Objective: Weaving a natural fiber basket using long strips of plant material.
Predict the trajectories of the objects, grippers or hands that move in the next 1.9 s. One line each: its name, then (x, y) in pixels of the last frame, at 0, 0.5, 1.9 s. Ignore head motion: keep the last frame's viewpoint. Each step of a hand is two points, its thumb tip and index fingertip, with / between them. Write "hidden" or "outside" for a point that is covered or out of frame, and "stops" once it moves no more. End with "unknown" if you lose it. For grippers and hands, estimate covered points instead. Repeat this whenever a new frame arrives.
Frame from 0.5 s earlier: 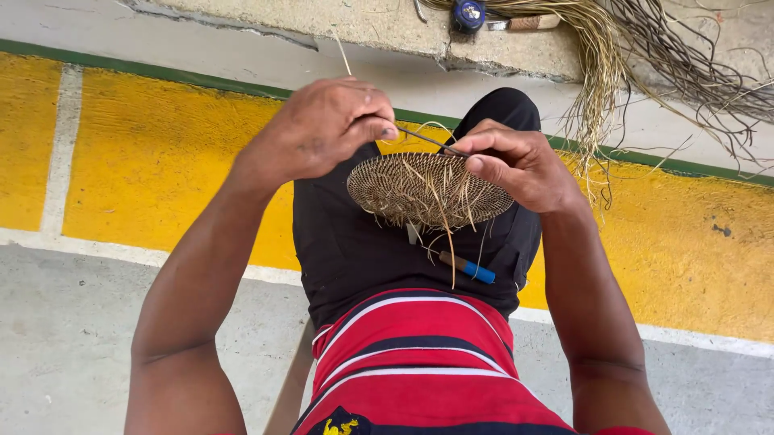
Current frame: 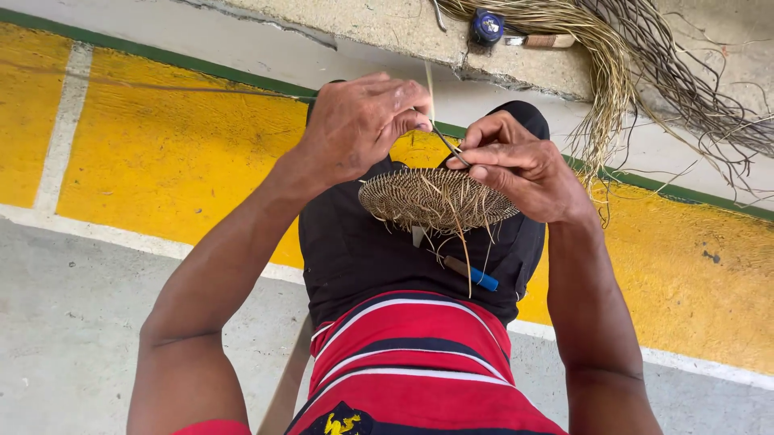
partly woven fiber basket: (438, 198) (436, 193) (449, 185)
dark plant fiber strip: (302, 98) (248, 122) (279, 121)
pale plant fiber strip: (431, 92) (353, 73) (372, 73)
left hand: (429, 127)/(419, 104) (437, 150)/(406, 141) (459, 150)/(462, 138)
right hand: (474, 176)/(460, 161) (472, 164)/(460, 153) (496, 114)/(478, 121)

